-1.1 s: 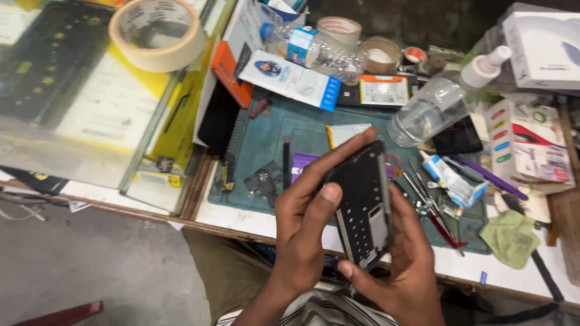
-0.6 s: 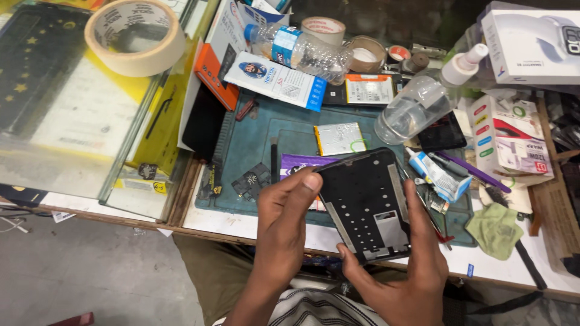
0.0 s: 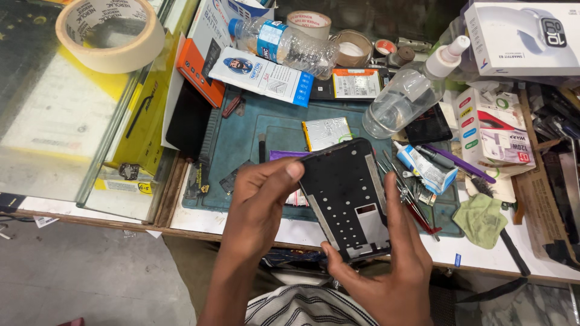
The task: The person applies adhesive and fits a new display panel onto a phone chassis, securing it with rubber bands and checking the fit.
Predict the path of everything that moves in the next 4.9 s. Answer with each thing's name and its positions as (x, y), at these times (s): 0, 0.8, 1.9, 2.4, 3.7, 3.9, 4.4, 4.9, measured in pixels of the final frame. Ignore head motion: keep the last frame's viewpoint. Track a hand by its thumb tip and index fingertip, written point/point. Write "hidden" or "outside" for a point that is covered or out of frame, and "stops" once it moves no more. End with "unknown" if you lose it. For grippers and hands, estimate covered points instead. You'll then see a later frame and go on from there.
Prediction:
black and silver phone chassis frame: (349, 201) (334, 171) (339, 161) (352, 154) (338, 173) (331, 170) (334, 145) (320, 153)
left hand: (295, 161)/(308, 189) (311, 161)/(309, 131) (349, 173)/(319, 129) (360, 182)/(359, 167) (323, 169)/(330, 155) (317, 167)/(320, 148) (337, 170)/(296, 115) (280, 141)/(331, 107)
right hand: (328, 244)/(396, 172) (370, 205)/(377, 179) (366, 212)/(381, 175) (382, 208)/(393, 183) (389, 199)/(392, 189) (447, 185)/(451, 173) (357, 194)/(367, 178) (317, 229)/(322, 193)

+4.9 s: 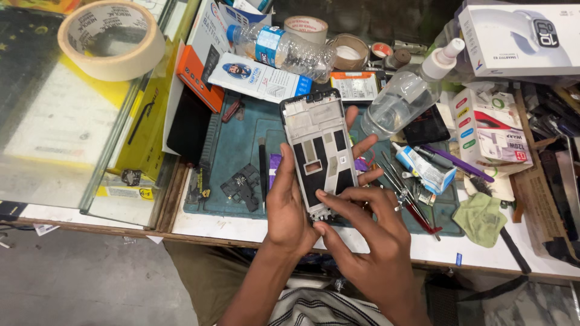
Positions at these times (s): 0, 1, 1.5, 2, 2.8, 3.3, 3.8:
black and silver phone chassis frame: (319, 152) (343, 162) (324, 160) (317, 155) (321, 155) (349, 159) (341, 160)
left hand: (280, 141)/(330, 107) (305, 152)/(350, 137) (288, 151)/(327, 129) (306, 159)/(315, 119) (286, 157)/(327, 119) (339, 173)/(313, 117) (334, 171)/(310, 115)
right hand: (318, 228)/(323, 192) (337, 207)/(359, 168) (323, 221)/(330, 189) (327, 223)/(320, 196) (338, 222)/(333, 201) (360, 205)/(349, 202) (362, 202)/(344, 197)

